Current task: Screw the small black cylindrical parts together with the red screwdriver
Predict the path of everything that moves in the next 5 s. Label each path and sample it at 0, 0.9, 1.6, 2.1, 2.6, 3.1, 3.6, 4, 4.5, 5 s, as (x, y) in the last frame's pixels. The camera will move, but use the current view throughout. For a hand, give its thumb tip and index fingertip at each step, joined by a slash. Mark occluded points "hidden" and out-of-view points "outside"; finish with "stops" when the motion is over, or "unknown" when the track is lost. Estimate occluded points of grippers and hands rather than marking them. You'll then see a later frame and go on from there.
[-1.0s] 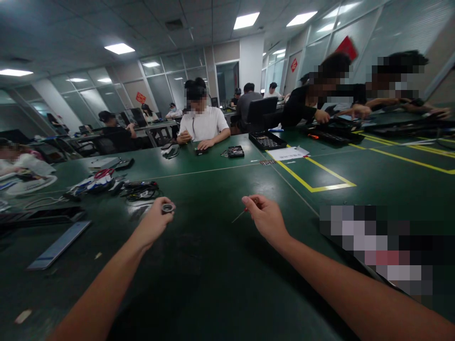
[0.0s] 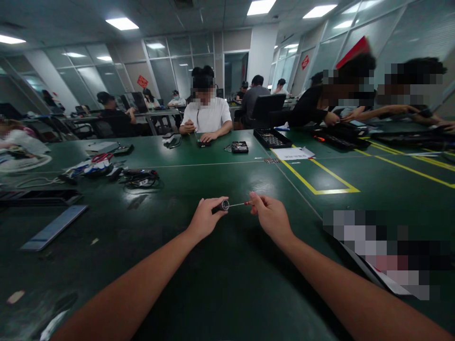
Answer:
right hand: (251, 192)/(248, 206) (255, 188)/(254, 208) (249, 193)/(252, 210) (248, 195)/(244, 207) (250, 196)/(245, 201) (253, 196)/(251, 200) (258, 189)/(255, 200) (254, 191)/(253, 197) (253, 192)/(251, 197) (253, 190)/(251, 201)

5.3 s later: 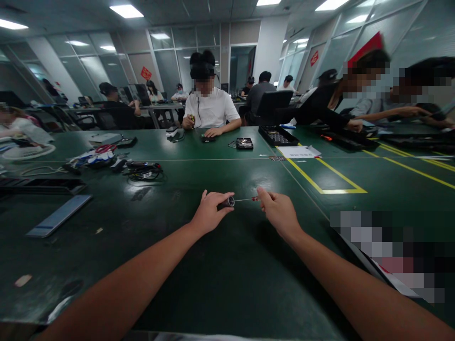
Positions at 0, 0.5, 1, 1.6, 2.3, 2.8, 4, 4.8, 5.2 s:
right hand: (258, 187)/(260, 205) (257, 189)/(252, 198) (256, 193)/(255, 191) (261, 188)/(261, 194) (257, 187)/(257, 203) (259, 184)/(261, 207) (255, 192)/(252, 194) (262, 186)/(261, 193) (253, 192)/(253, 196)

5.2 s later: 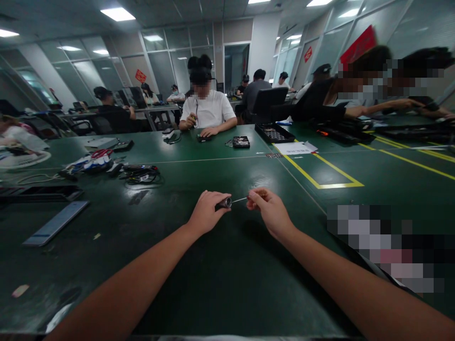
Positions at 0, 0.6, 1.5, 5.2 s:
red screwdriver: (245, 199) (248, 197) (257, 195) (247, 196)
small black cylindrical part: (225, 204) (223, 203) (213, 196) hidden
left hand: (229, 209)/(232, 196) (227, 208)/(229, 196) (225, 199)/(220, 197) unknown

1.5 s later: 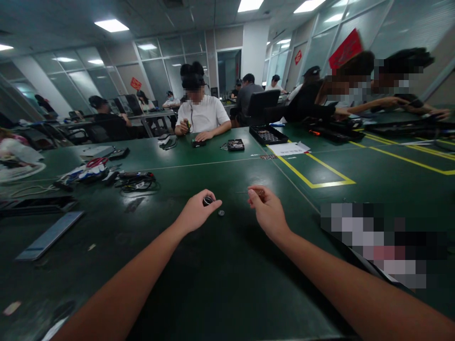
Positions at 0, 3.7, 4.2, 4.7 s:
red screwdriver: (251, 197) (242, 198) stops
right hand: (249, 190)/(247, 190) (242, 193)/(240, 196) stops

